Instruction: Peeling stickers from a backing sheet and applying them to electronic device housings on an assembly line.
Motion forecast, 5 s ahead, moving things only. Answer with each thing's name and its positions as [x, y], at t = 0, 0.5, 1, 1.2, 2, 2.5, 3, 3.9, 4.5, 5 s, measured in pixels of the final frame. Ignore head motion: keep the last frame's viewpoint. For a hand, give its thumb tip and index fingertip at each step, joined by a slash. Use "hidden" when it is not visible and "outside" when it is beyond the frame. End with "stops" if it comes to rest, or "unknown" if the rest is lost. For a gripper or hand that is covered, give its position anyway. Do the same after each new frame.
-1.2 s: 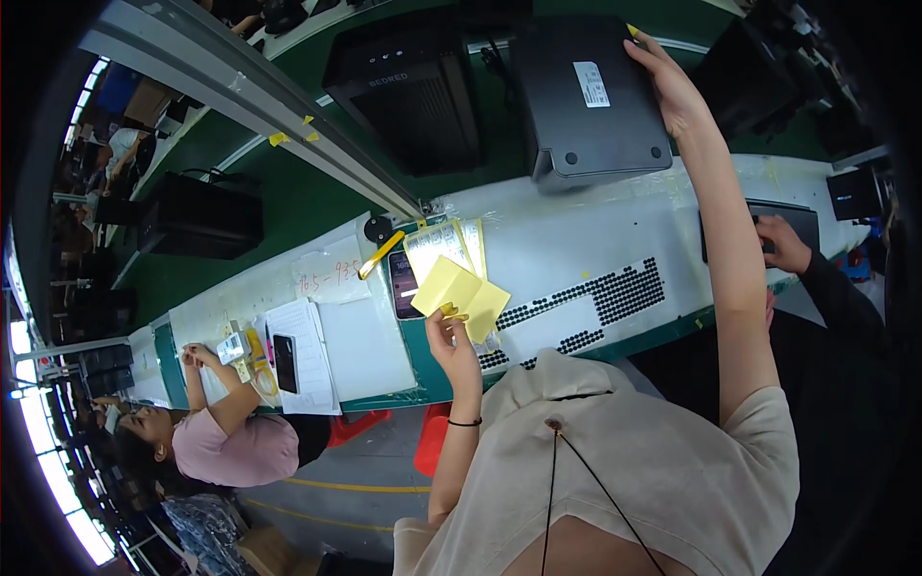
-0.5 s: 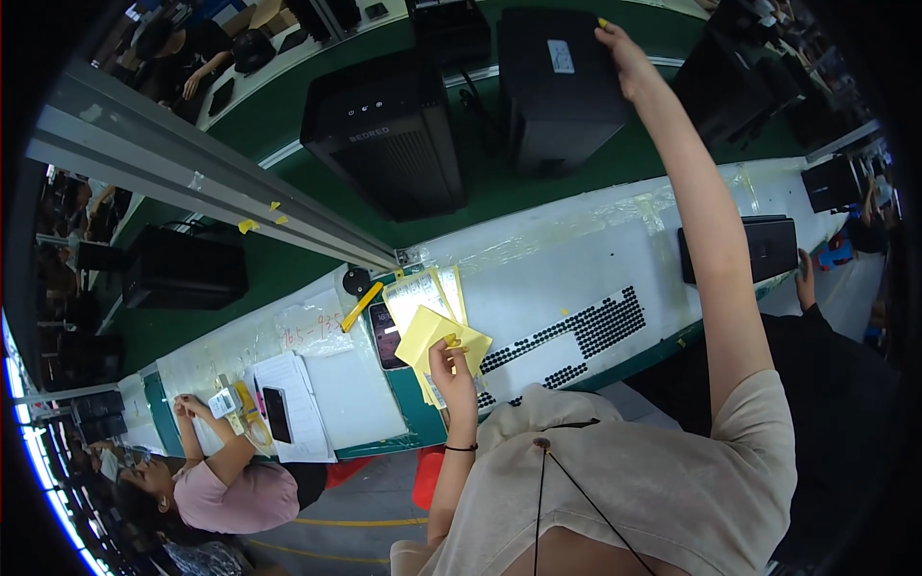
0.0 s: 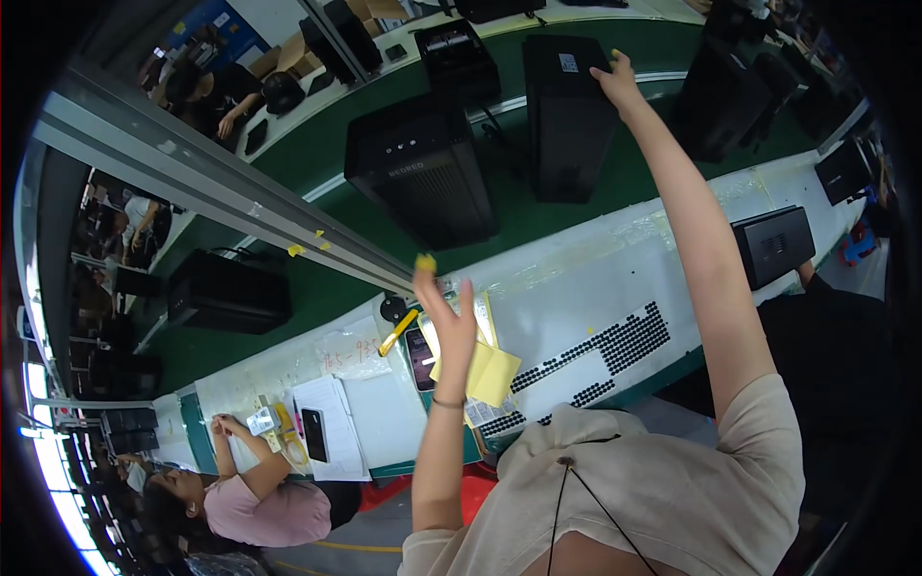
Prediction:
black device housing with white label: [568, 115] [596, 121] stops
black device housing with buttons: [422, 170] [429, 165] [452, 165] [469, 167] [502, 196] [548, 262] [578, 255] [578, 304] stops
yellow-backed sticker sheet: [483, 372] [483, 372] [483, 372] [483, 372] [483, 372] [483, 372] [483, 372] [483, 372] [484, 350] [457, 335]
left hand: [462, 283]/[430, 267] [397, 165]/[362, 178] [428, 192]/[382, 192] [445, 193]/[392, 187] [466, 231]/[406, 207] [491, 248]/[492, 235] [587, 346]/[505, 280] [444, 366]/[422, 365] [471, 357]/[447, 352] [451, 351]/[444, 347]
right hand: [587, 67]/[612, 54] [625, 149]/[629, 139] [805, 465]/[778, 464] [806, 504]/[785, 512] [626, 215]/[602, 221] [592, 240]/[569, 263] [608, 243]/[587, 242] [668, 266]/[648, 260] [659, 304]/[650, 280] [633, 349]/[661, 314]

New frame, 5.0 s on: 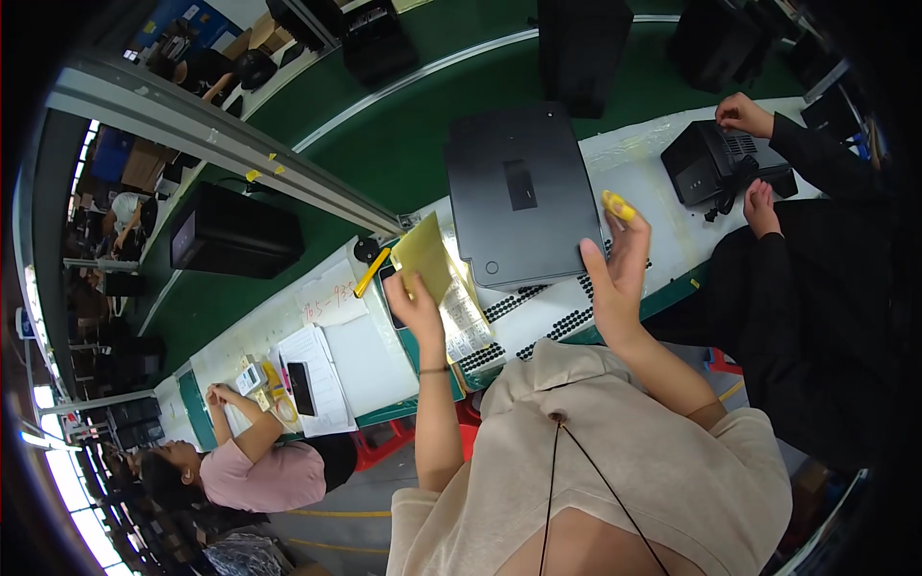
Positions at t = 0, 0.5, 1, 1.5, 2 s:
yellow-backed sticker sheet: [424, 262] [407, 361] [437, 322] [473, 337] [508, 384]
left hand: [419, 280]/[412, 277] [441, 406]/[453, 415] [462, 365]/[464, 364] [477, 452]/[463, 399] [500, 380]/[495, 348]
right hand: [591, 244]/[616, 204] [504, 333]/[476, 283] [526, 327]/[520, 273] [543, 368]/[545, 351] [520, 371]/[525, 347]

